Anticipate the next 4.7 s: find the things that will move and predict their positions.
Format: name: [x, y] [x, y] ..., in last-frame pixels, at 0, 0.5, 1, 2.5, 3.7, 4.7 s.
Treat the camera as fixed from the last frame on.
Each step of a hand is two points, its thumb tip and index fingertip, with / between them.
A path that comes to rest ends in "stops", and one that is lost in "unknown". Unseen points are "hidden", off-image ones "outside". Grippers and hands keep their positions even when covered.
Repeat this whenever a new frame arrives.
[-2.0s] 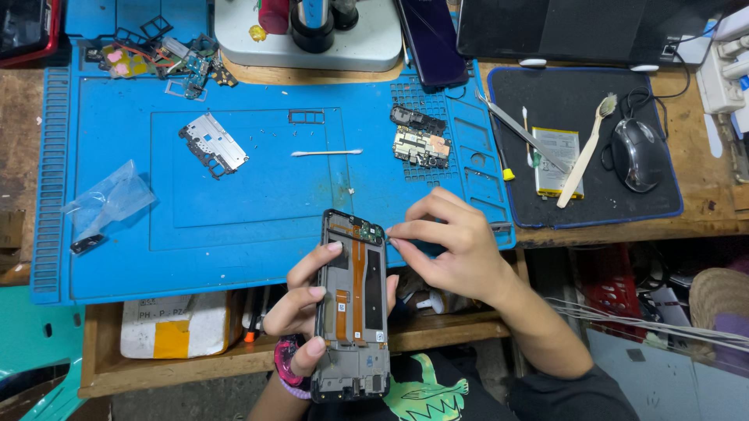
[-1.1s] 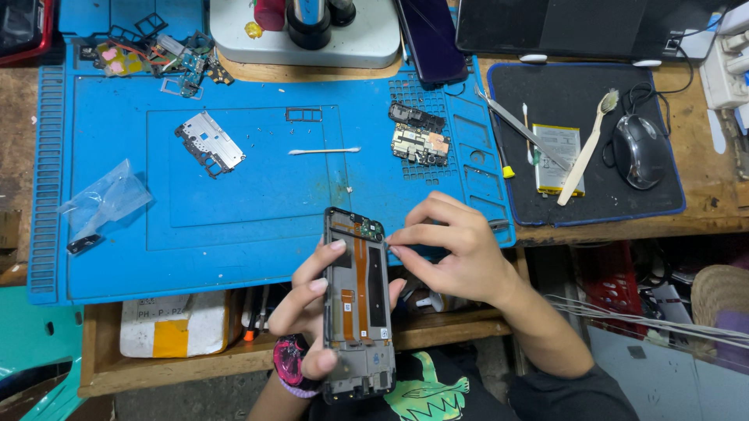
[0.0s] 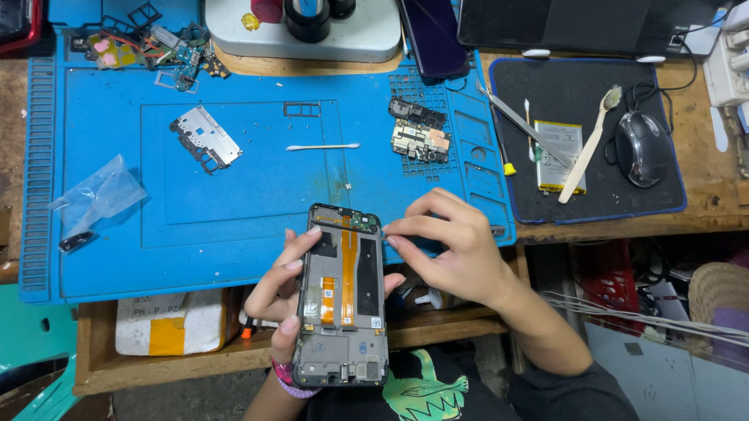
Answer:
phone screen assembly with orange flex cables: [343, 296] [342, 293] [345, 292] [375, 303] [377, 311] [325, 188]
left hand: [345, 316]/[318, 261] [300, 311]/[311, 264] [300, 308]/[299, 263] [384, 311]/[382, 294] [349, 306]/[362, 303] [315, 172]/[305, 123]
right hand: [395, 240]/[389, 228] [394, 250]/[388, 235] [397, 274]/[392, 260] [417, 272]/[424, 263] [440, 312]/[442, 294] [467, 184]/[460, 147]

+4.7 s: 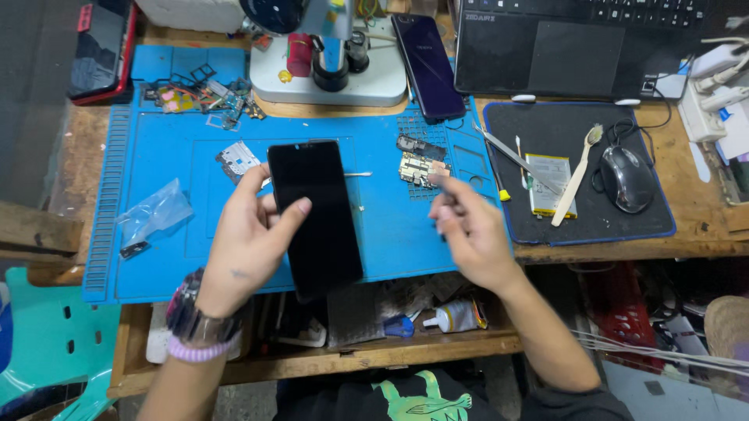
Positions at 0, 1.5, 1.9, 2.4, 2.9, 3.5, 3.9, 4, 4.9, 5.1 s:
phone screen assembly with orange flex cables: [315, 218] [294, 189] stops
purple phone back cover with grey and black inside: [428, 66] [425, 128] [376, 193] [367, 200] [359, 198] [356, 207] [348, 222] [343, 232] [341, 222] [338, 211]
left hand: [306, 205]/[298, 167] [359, 220]/[351, 177] [383, 254]/[381, 226] [362, 246]/[375, 219] [355, 245]/[364, 224] [350, 255]/[357, 224] [356, 290]/[357, 218] [354, 310]/[362, 202] [356, 286]/[364, 199] [356, 278]/[358, 206]
right hand: [439, 211]/[431, 180] [488, 156]/[490, 132] [450, 212]/[439, 192] [446, 232]/[441, 212] [455, 239]/[439, 232] [449, 239]/[436, 240] [436, 243]/[423, 245] [436, 247]/[423, 249] [538, 171]/[529, 168] [541, 148]/[537, 147]

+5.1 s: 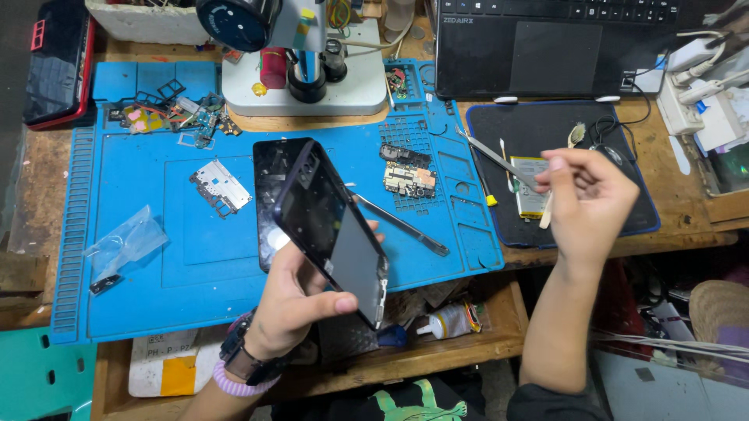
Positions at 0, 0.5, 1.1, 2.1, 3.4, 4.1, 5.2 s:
purple phone back cover with grey and black inside: [332, 232] [307, 218] [337, 224] [346, 232] [327, 241] [338, 243] [339, 247]
flat metal pry tool: [399, 223] [399, 223] [390, 217] [421, 203] [395, 238] hidden [407, 248]
left hand: [353, 304]/[355, 221] [335, 282]/[328, 202] [366, 297]/[344, 209] [371, 305]/[350, 209] [361, 305]/[342, 202] [356, 294]/[368, 210] [357, 275]/[374, 234]
right hand: [552, 156]/[547, 155] [410, 236]/[412, 214] [404, 234]/[403, 216] [429, 212]/[435, 207] [411, 229]/[415, 223] [398, 265]/[405, 261] [398, 281]/[406, 279]

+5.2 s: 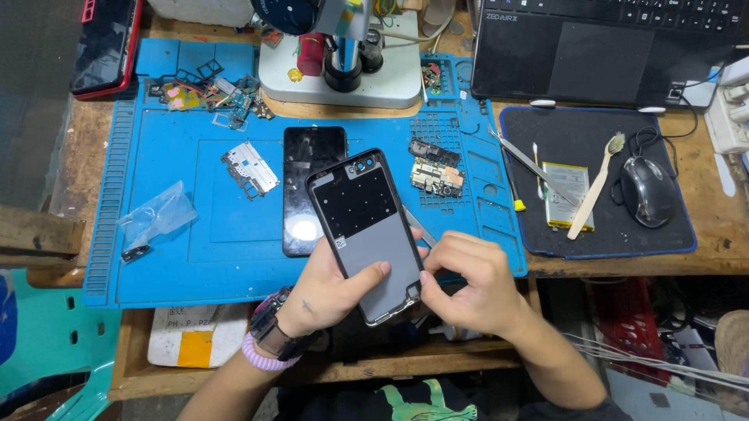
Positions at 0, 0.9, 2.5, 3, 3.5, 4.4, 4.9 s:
purple phone back cover with grey and black inside: [369, 236] [379, 237] [386, 224] [392, 227] [381, 230] [358, 229] [369, 236]
black electric rotary tool with thin metal rod: hidden hidden hidden hidden outside [464, 346] [492, 329]
left hand: [386, 266]/[406, 226] [392, 260]/[410, 231] [390, 263]/[394, 232] [390, 262]/[396, 246] [378, 257]/[398, 218] [349, 240]/[387, 208] [361, 259]/[391, 212]
right hand: [425, 276]/[433, 275] [436, 286]/[448, 283] outside outside outside [488, 329]/[439, 347] [524, 323]/[478, 295]

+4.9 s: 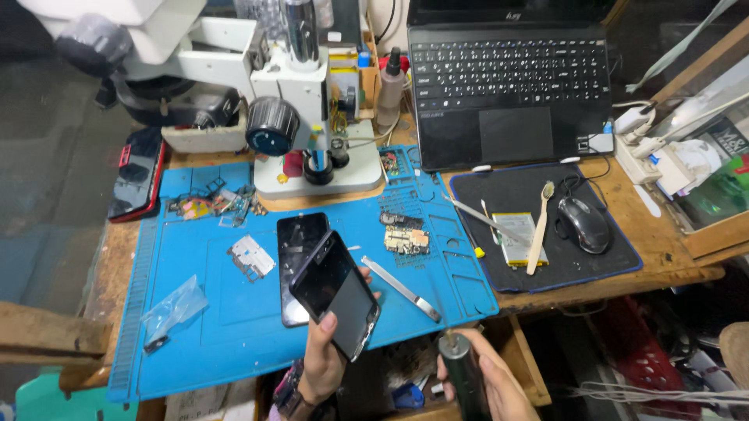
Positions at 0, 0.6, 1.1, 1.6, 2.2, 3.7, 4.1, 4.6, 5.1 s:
purple phone back cover with grey and black inside: [336, 295] [331, 292] [331, 279] [331, 277] [322, 280] stops
black electric rotary tool with thin metal rod: [460, 365] [452, 381] [456, 370] [458, 360] [454, 360] [450, 357] stops
left hand: [329, 314]/[354, 273] [325, 327]/[360, 276] [315, 316]/[347, 256] [305, 306]/[359, 260] [304, 294]/[346, 262] [308, 292]/[345, 263] [308, 292]/[342, 263] [308, 290]/[339, 264] [313, 288]/[336, 261]
right hand: [483, 352]/[444, 336] [463, 369]/[437, 362] [454, 386]/[437, 332] [458, 373]/[441, 317] [452, 371]/[439, 314] [446, 365]/[434, 310] stops

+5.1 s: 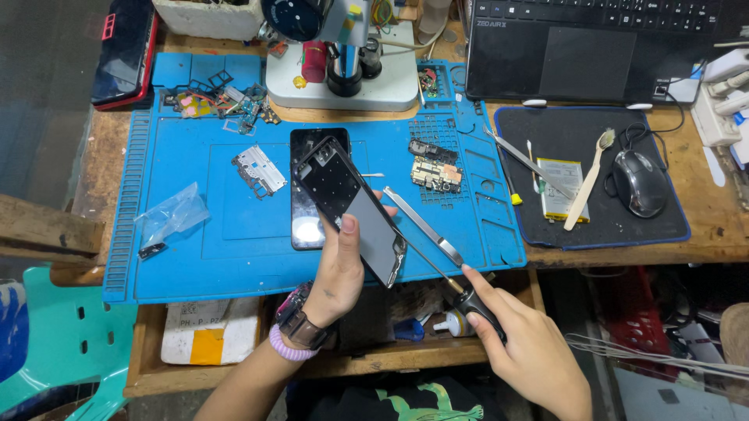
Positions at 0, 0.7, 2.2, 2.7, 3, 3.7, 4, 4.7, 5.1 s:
black electric rotary tool with thin metal rod: [476, 310] [470, 309] [459, 306] [456, 305] [454, 305] [450, 301] [453, 304] [457, 307] [449, 309]
left hand: [344, 218]/[368, 190] [363, 215]/[368, 191] [357, 211]/[359, 185] [355, 210]/[359, 187] [354, 211]/[357, 187] [355, 211]/[359, 188] [356, 210]/[359, 188] [356, 210]/[357, 188] [376, 227]/[350, 183]
right hand: [472, 315]/[466, 258] [461, 314]/[462, 259] [451, 311]/[448, 257] [447, 310]/[445, 258] [446, 310]/[442, 258] [441, 308]/[438, 253] [441, 308]/[441, 255] [445, 312]/[443, 259] [442, 314]/[437, 256]

